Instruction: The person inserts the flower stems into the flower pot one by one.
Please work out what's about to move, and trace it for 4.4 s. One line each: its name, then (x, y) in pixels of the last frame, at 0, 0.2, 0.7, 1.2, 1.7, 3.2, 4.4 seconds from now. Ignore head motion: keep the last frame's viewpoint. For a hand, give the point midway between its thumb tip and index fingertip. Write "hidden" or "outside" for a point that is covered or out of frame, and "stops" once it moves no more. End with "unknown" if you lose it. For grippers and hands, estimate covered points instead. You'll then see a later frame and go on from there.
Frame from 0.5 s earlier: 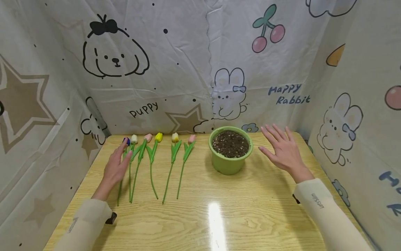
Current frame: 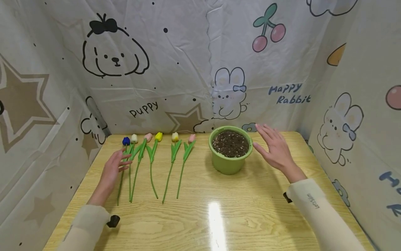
left hand: (125, 148) (120, 154) (115, 164) (122, 165) (125, 167) (128, 173) (126, 173)

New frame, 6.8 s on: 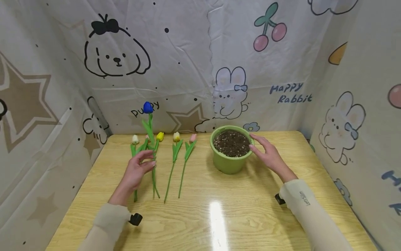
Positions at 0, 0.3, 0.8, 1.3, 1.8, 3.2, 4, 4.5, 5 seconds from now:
blue artificial tulip: (153, 145) (157, 142) (169, 136) (183, 126) (195, 116) (225, 101) (237, 104) (240, 108) (241, 109)
left hand: (155, 156) (160, 153) (172, 147) (186, 139) (198, 130) (228, 114) (238, 115) (240, 118) (240, 119)

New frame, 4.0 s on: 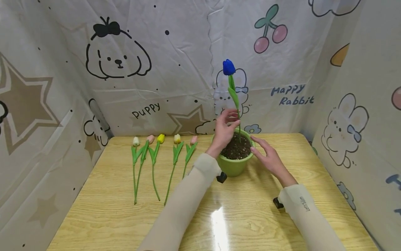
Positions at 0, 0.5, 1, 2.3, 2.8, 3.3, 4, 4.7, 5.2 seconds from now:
blue artificial tulip: (237, 106) (241, 109) (242, 111) (242, 115) (243, 117) (243, 118) (245, 119) (242, 117) (240, 116)
left hand: (239, 117) (240, 120) (241, 121) (240, 128) (240, 130) (240, 131) (240, 133) (239, 130) (237, 129)

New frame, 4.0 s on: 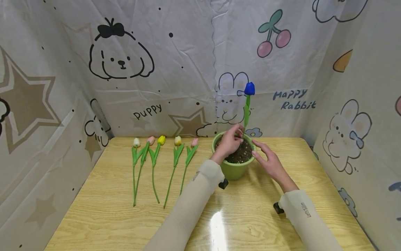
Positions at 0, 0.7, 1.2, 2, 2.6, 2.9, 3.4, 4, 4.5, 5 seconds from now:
left hand: (242, 136) (241, 133) (239, 132) (225, 128) (201, 132) (182, 138) (149, 150) (130, 166) (133, 166) (137, 169)

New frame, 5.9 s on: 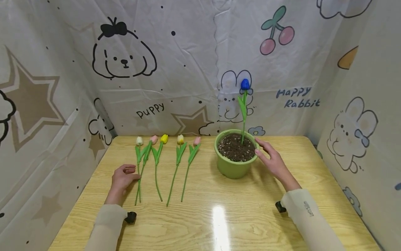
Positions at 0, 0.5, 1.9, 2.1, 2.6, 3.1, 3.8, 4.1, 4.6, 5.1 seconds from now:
white artificial tulip: (138, 166) (138, 166) (137, 153) (140, 151) (145, 148) (155, 141) (177, 130) (185, 125) (203, 110) (213, 104)
left hand: (140, 170) (138, 169) (142, 159) (143, 158) (149, 156) (160, 151) (180, 141) (188, 136) (205, 123) (216, 116)

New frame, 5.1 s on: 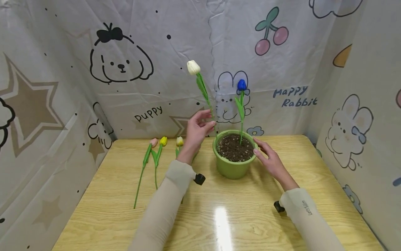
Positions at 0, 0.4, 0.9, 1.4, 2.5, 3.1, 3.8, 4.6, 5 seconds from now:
white artificial tulip: (209, 105) (217, 101) (228, 104) (231, 106) (232, 108) (231, 111) (234, 114) stops
left hand: (213, 117) (221, 113) (229, 114) (232, 116) (232, 120) (231, 123) (232, 126) stops

